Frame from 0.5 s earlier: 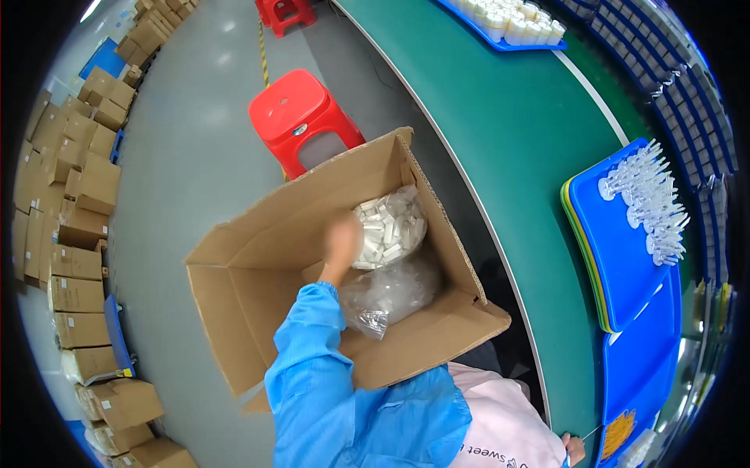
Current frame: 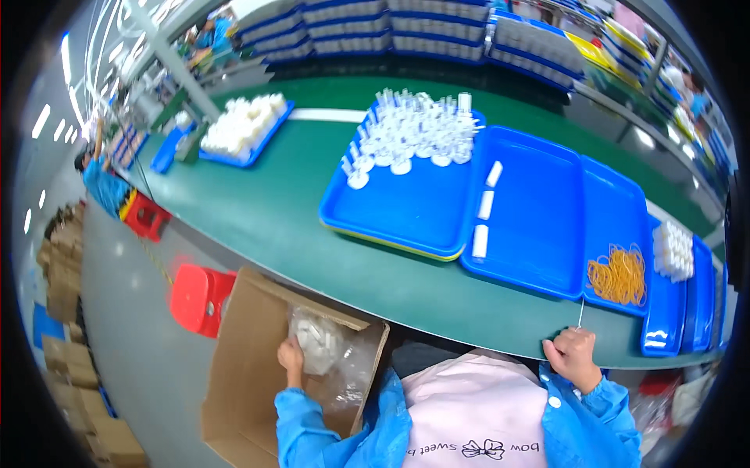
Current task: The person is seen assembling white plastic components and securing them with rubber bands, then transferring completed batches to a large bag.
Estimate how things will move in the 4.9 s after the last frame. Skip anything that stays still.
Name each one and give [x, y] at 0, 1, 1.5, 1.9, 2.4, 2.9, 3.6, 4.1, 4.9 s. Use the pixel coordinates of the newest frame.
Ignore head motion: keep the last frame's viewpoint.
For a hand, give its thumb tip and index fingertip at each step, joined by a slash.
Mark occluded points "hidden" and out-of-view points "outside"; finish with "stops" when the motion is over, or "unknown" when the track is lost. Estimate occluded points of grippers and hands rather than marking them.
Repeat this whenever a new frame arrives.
clear plastic bag of white components: [318, 340] [167, 436] [194, 372] [193, 345] [236, 277] [253, 251] [245, 243] [271, 233] [270, 225]

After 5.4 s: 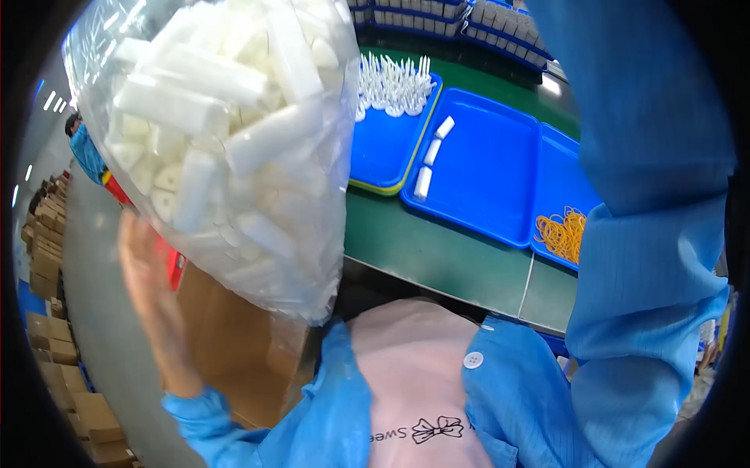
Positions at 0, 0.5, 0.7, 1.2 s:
clear plastic bag of white components: [229, 140] [228, 193] [222, 196] [213, 193]
left hand: [137, 255]/[135, 211] [315, 318]/[312, 305] [293, 325]/[307, 331] [105, 356]/[110, 340]

